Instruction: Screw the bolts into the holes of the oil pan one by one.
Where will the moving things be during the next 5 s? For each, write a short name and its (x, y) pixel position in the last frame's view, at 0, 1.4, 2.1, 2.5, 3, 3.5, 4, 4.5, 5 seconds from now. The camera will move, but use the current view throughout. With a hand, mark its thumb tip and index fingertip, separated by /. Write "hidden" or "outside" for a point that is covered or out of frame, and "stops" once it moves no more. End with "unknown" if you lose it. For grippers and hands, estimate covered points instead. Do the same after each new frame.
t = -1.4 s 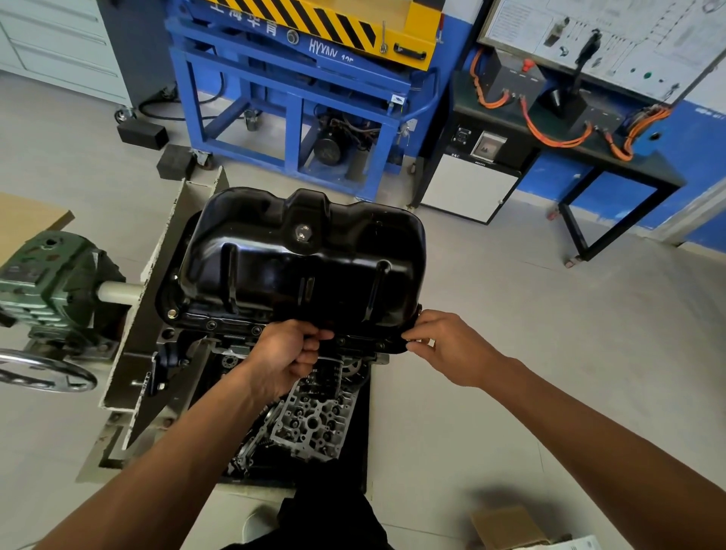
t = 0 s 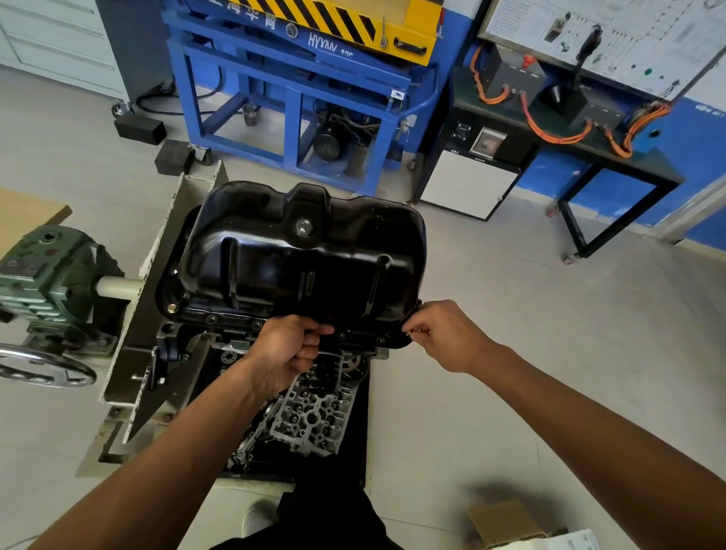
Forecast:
right hand: (416, 331)/(402, 331) (400, 328)/(425, 342) (412, 330)/(431, 344) (407, 329)/(430, 346) (405, 329)/(426, 346) (399, 327)/(415, 337) (404, 328)/(423, 343) (396, 331)/(412, 338) (401, 330)/(403, 334)

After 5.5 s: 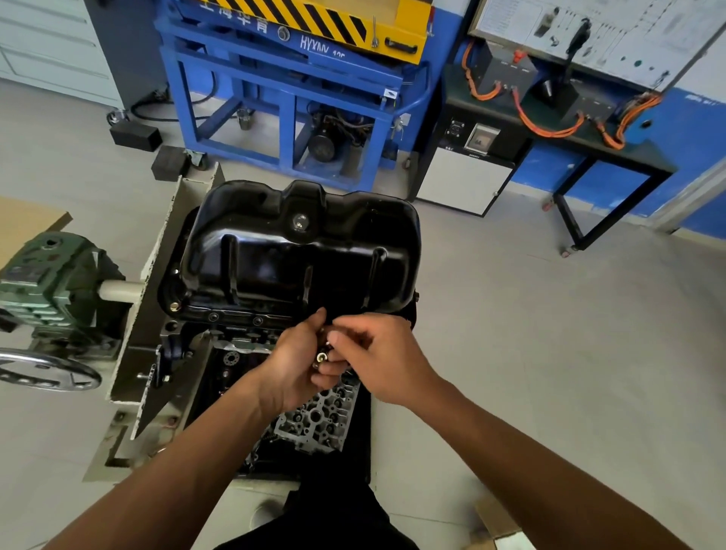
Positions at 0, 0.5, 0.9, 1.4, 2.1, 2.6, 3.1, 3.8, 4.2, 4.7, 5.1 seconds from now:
small metal bolt: hidden (343, 342) (359, 354) (355, 340) (384, 331) stops
left hand: (326, 310)/(343, 341) (343, 322)/(349, 361) (362, 346)/(362, 359) (350, 338)/(350, 346) (346, 322)/(352, 338) (340, 326)/(346, 341) (327, 323)/(333, 338) stops
right hand: (330, 336)/(326, 346) (342, 346)/(338, 345) (358, 354)/(363, 366) (359, 345)/(355, 337) (389, 327)/(387, 332) (384, 326)/(385, 336) (375, 327)/(386, 343) (381, 329)/(392, 352) stops

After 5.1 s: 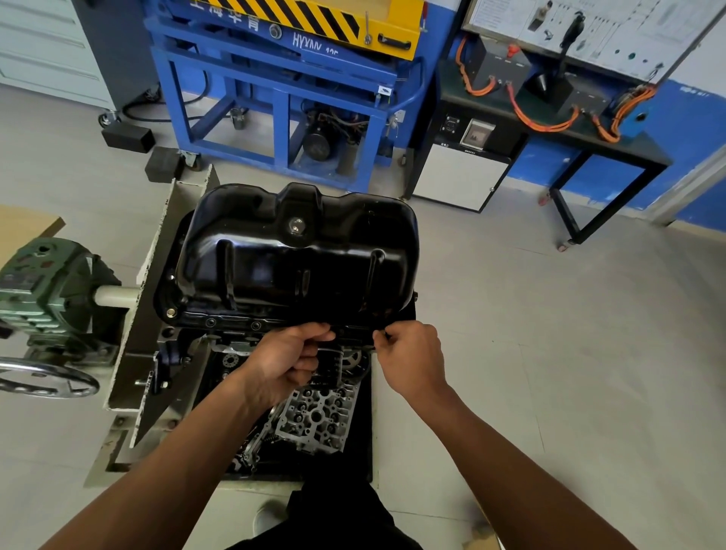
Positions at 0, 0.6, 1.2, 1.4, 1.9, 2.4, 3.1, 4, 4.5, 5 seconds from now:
small metal bolt: hidden hidden hidden hidden hidden hidden hidden hidden (329, 349) (339, 336)
left hand: (326, 326)/(332, 337) (334, 319)/(340, 332) (333, 320)/(338, 334) (327, 321)/(331, 333) (322, 324)/(328, 335) (326, 323)/(332, 335) (322, 321)/(326, 333) (321, 319)/(335, 328) (317, 316)/(351, 325) (340, 327)/(339, 339)
right hand: (379, 332)/(395, 357) (376, 327)/(385, 349) (370, 323)/(387, 347) (365, 326)/(383, 347) (383, 329)/(387, 349) (385, 332)/(384, 351) (374, 324)/(387, 342) (363, 323)/(384, 348) (320, 355)/(317, 337) (335, 339)/(342, 339)

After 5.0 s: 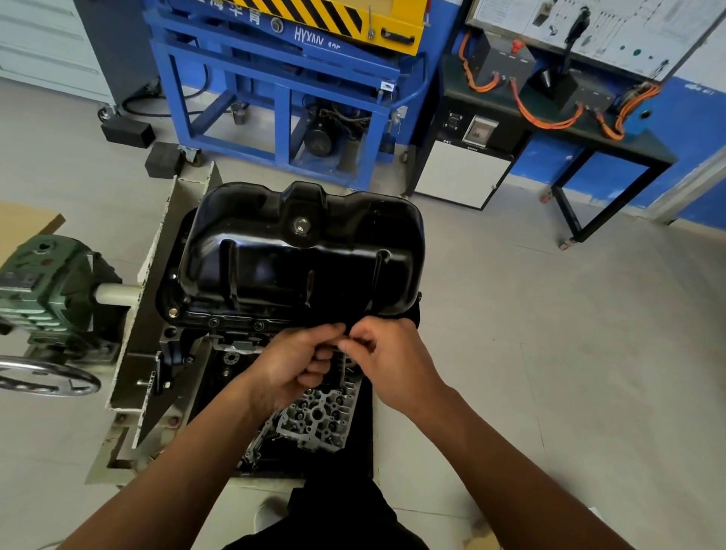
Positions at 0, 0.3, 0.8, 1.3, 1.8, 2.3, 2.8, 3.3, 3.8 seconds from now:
small metal bolt: (344, 337) (349, 345) (350, 353) (354, 328) (345, 329) stops
left hand: (345, 328)/(344, 340) (350, 345)/(352, 355) (347, 349)/(343, 358) (326, 332)/(339, 344) (315, 334)/(328, 343) (318, 326)/(328, 336) (304, 329)/(316, 341) (300, 330)/(310, 342) (297, 326)/(312, 335)
right hand: (339, 340)/(346, 340) (333, 356)/(349, 344) (333, 359)/(345, 352) (357, 328)/(355, 331) (349, 328)/(348, 335) (342, 323)/(349, 335) (348, 329)/(350, 343) (343, 329)/(348, 343) (341, 332)/(339, 331)

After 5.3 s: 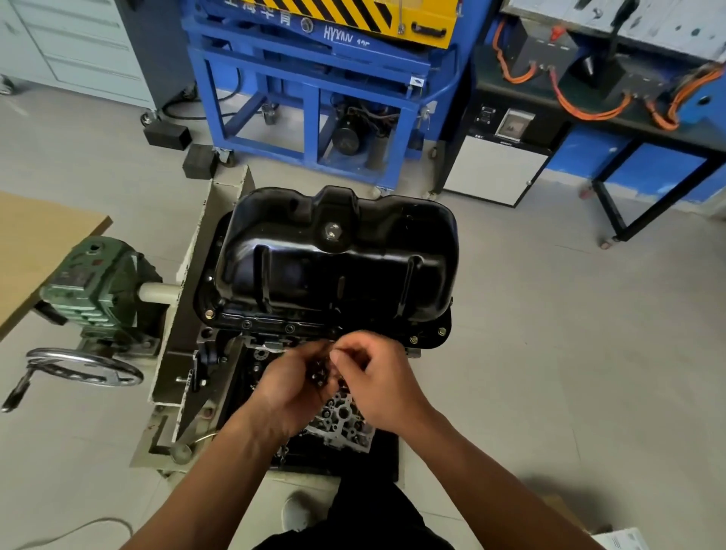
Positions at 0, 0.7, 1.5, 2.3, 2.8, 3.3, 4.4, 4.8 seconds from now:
handful of small bolts: (319, 372) (329, 359) (272, 337) (271, 339) (269, 338) (263, 332) stops
small metal bolt: hidden (344, 333) (333, 329) stops
left hand: (329, 344)/(346, 348) (334, 329)/(350, 336) (291, 315)/(295, 325) stops
right hand: (335, 351)/(329, 356) (344, 334)/(342, 330) (332, 328)/(333, 341) (330, 329)/(331, 335) (326, 323)/(335, 339) (326, 325)/(332, 349) (338, 333)/(336, 352) (330, 324)/(335, 343)

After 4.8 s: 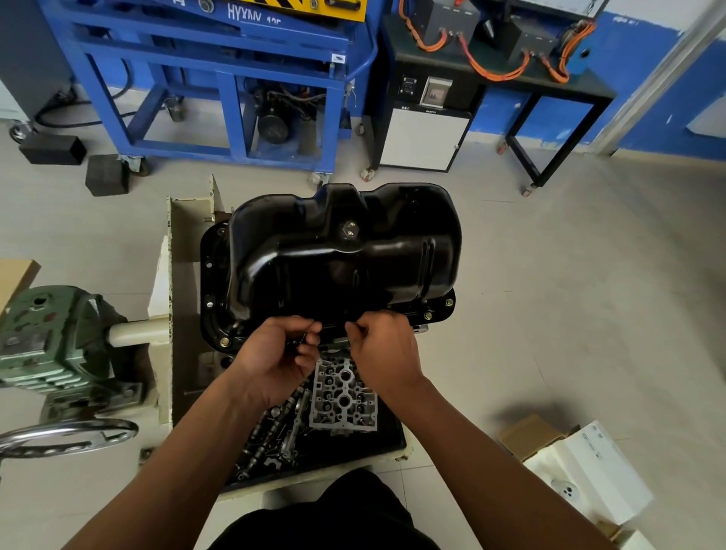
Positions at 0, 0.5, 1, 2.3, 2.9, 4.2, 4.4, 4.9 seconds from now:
handful of small bolts: (293, 345) (293, 344) (294, 344) (292, 344) (292, 344) (298, 342) (298, 343) (293, 360)
left hand: (317, 325)/(320, 329) (317, 324)/(320, 329) (317, 324)/(320, 330) (318, 325)/(319, 330) (317, 324)/(320, 329) (314, 323)/(332, 326) (310, 324)/(333, 329) (302, 328)/(323, 329)
right hand: (351, 320)/(359, 338) (341, 324)/(367, 344) (353, 323)/(356, 338) (339, 322)/(356, 341) (347, 322)/(359, 343) (346, 323)/(359, 337) (345, 314)/(360, 334) (302, 348)/(299, 340)

